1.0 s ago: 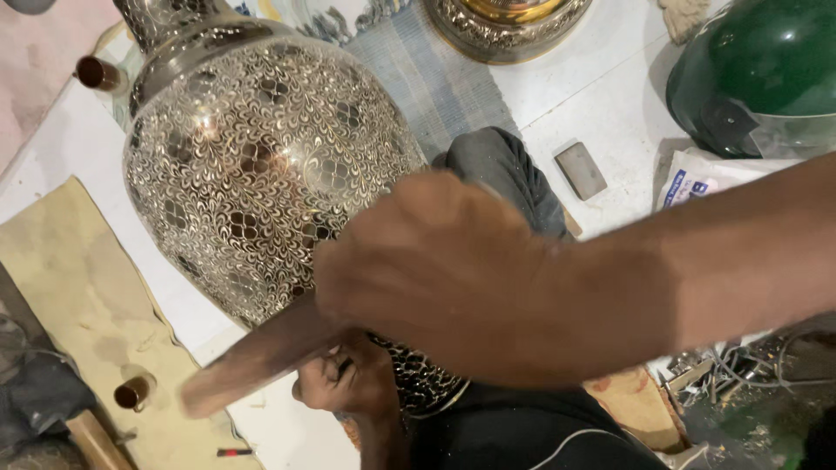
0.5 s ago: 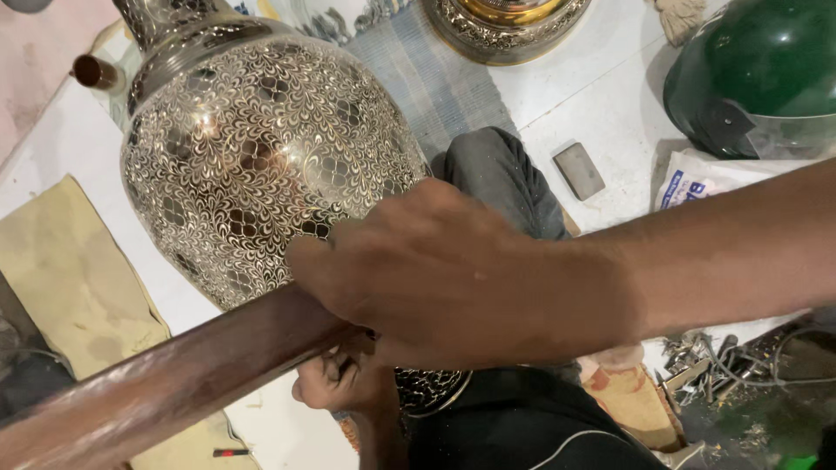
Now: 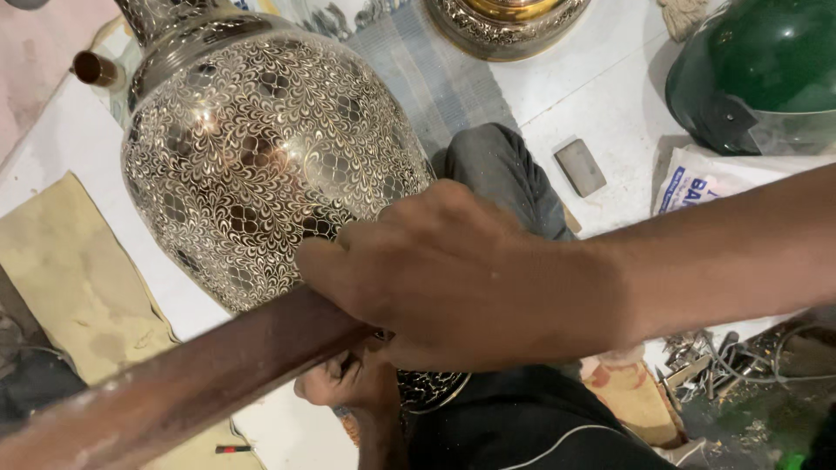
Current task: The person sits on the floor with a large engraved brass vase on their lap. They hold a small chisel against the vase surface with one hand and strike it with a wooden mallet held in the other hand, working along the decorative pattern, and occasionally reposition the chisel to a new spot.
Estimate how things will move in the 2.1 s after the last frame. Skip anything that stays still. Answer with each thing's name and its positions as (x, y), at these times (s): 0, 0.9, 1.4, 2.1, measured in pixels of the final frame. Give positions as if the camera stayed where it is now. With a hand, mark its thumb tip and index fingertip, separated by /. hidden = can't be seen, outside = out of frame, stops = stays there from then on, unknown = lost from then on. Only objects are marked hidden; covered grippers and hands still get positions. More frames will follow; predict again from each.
wooden mallet stick: (202, 379) (209, 370) (205, 357) (286, 347)
left hand: (356, 319)/(352, 316) (341, 314)/(347, 330) (343, 324)/(346, 331) (341, 324)/(349, 352)
right hand: (325, 362)/(369, 277) (356, 282)/(369, 250) (388, 287)/(367, 264) (420, 263)/(416, 241)

